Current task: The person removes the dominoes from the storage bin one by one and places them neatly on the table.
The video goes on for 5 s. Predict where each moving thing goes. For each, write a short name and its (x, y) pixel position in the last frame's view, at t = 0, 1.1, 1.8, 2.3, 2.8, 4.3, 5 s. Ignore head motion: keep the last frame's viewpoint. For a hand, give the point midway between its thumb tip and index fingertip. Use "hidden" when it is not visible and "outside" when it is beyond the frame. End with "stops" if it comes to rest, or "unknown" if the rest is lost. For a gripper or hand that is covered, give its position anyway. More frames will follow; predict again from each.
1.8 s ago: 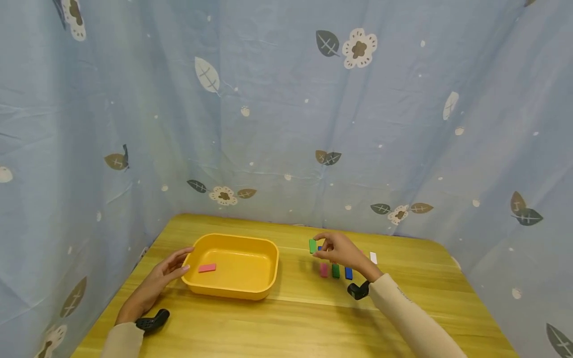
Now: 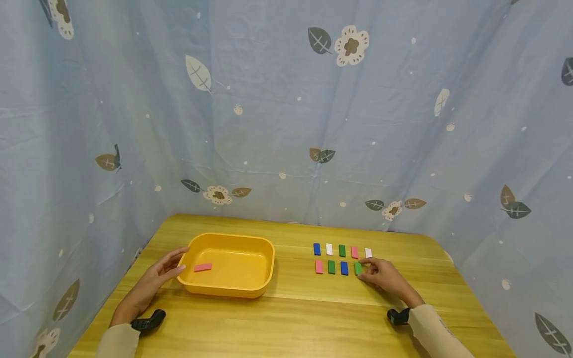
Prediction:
right hand: (356, 270) (332, 251) (293, 240) (258, 245) (232, 253) (204, 268) (208, 270)

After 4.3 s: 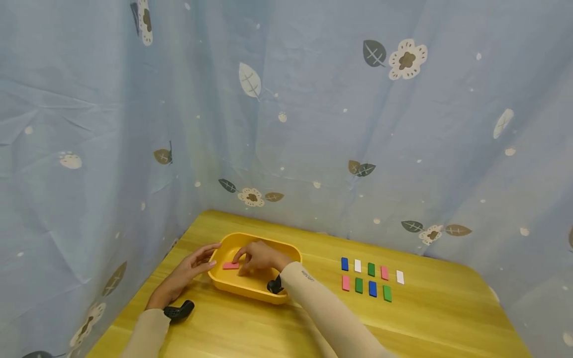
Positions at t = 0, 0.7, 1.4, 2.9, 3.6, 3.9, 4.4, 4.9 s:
pink domino: (230, 266) (231, 270) (228, 269) (265, 249) (302, 249) (324, 251) (355, 257) (379, 271)
right hand: (233, 270) (237, 273) (229, 270) (262, 252) (299, 250) (321, 253) (353, 260) (376, 272)

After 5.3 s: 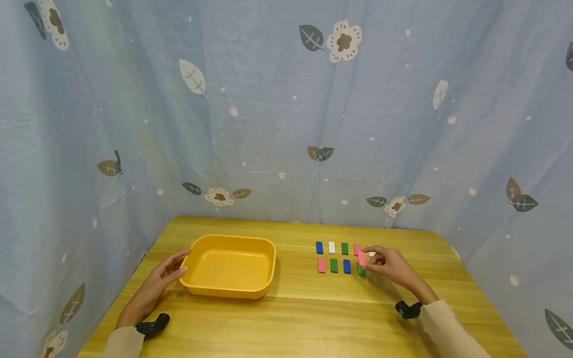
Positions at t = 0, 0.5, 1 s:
pink domino: (362, 258) (371, 267) (375, 269)
right hand: (360, 260) (370, 268) (372, 270)

